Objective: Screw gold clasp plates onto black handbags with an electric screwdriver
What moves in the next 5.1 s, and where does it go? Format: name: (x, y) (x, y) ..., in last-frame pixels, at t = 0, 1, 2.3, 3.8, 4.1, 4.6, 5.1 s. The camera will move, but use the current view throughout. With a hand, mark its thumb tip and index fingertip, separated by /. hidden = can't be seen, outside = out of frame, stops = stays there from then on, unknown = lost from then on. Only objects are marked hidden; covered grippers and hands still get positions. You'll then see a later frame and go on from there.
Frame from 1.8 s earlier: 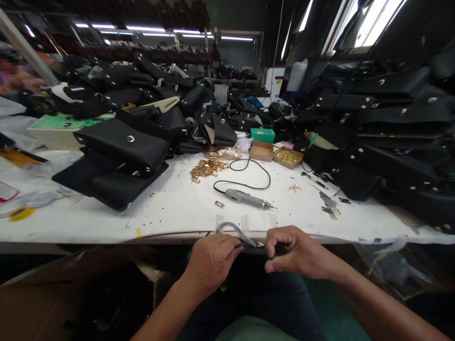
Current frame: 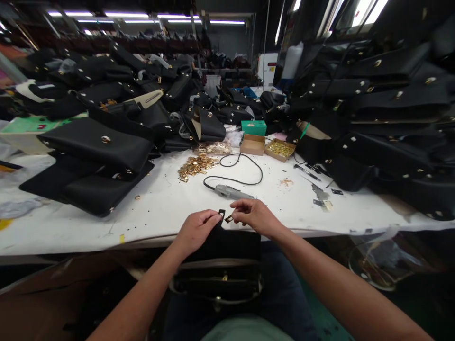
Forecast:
gold clasp plate: (229, 219) (215, 216) (216, 217) stops
left hand: (221, 215)/(222, 224) (214, 219)/(219, 219) (215, 216)/(217, 220) (215, 229)/(219, 229) stops
right hand: (233, 216)/(230, 208) (218, 212)/(210, 213) (219, 215)/(215, 214) (222, 216)/(219, 217) (222, 221)/(218, 216) stops

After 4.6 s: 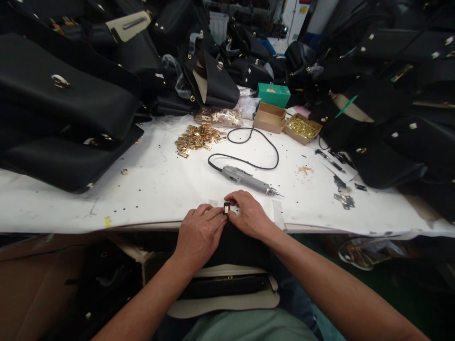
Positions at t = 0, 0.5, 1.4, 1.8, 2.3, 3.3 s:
black handbag with beige lining: (229, 265) (229, 266) (230, 266) (229, 265) (227, 273) (228, 240)
gold clasp plate: (227, 208) (226, 208) (226, 211) (226, 209) (226, 213) (224, 218)
left hand: (224, 221)/(228, 219) (223, 223)/(227, 220) (222, 221)/(226, 221) (222, 221)/(226, 223) (223, 226)/(225, 226) (226, 233)/(222, 232)
right hand: (232, 211)/(225, 202) (228, 211)/(226, 205) (233, 200)/(227, 197) (231, 203)/(228, 204) (231, 204)/(228, 206) (230, 214)/(231, 215)

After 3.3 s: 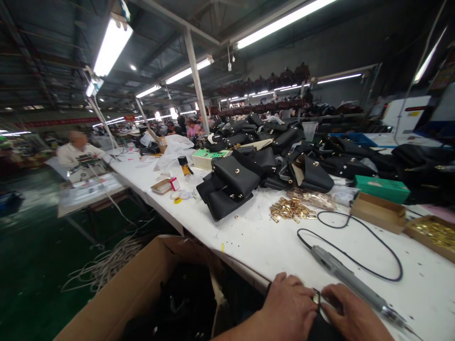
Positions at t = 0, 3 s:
black handbag with beige lining: (320, 332) (344, 337)
gold clasp plate: (316, 298) (318, 284)
left hand: (318, 320)/(312, 315) (314, 299)/(319, 292)
right hand: (323, 300)/(323, 304) (412, 267)/(406, 267)

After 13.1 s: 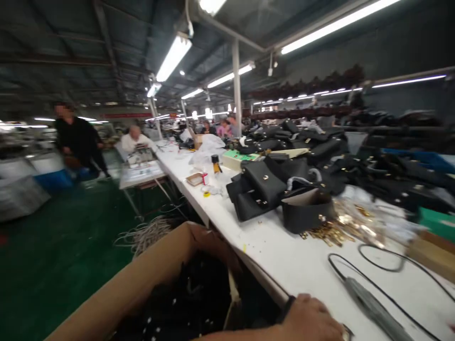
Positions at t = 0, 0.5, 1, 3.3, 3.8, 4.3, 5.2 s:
black handbag with beige lining: (286, 314) (283, 318) (279, 322) outside (282, 335) outside outside
gold clasp plate: hidden hidden hidden (326, 291) (341, 307) (360, 328) (355, 325)

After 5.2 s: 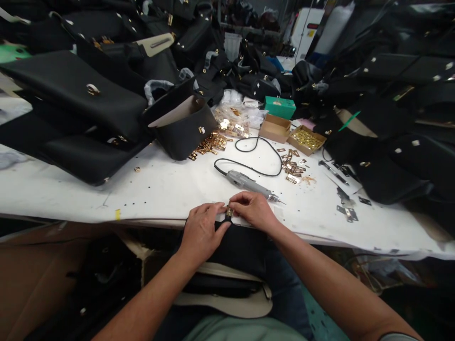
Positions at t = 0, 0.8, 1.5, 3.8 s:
gold clasp plate: (230, 211) (228, 211) (229, 209) (221, 218)
left hand: (226, 221)/(226, 206) (228, 222)/(232, 217) (227, 222)/(234, 215) (229, 231)/(233, 223)

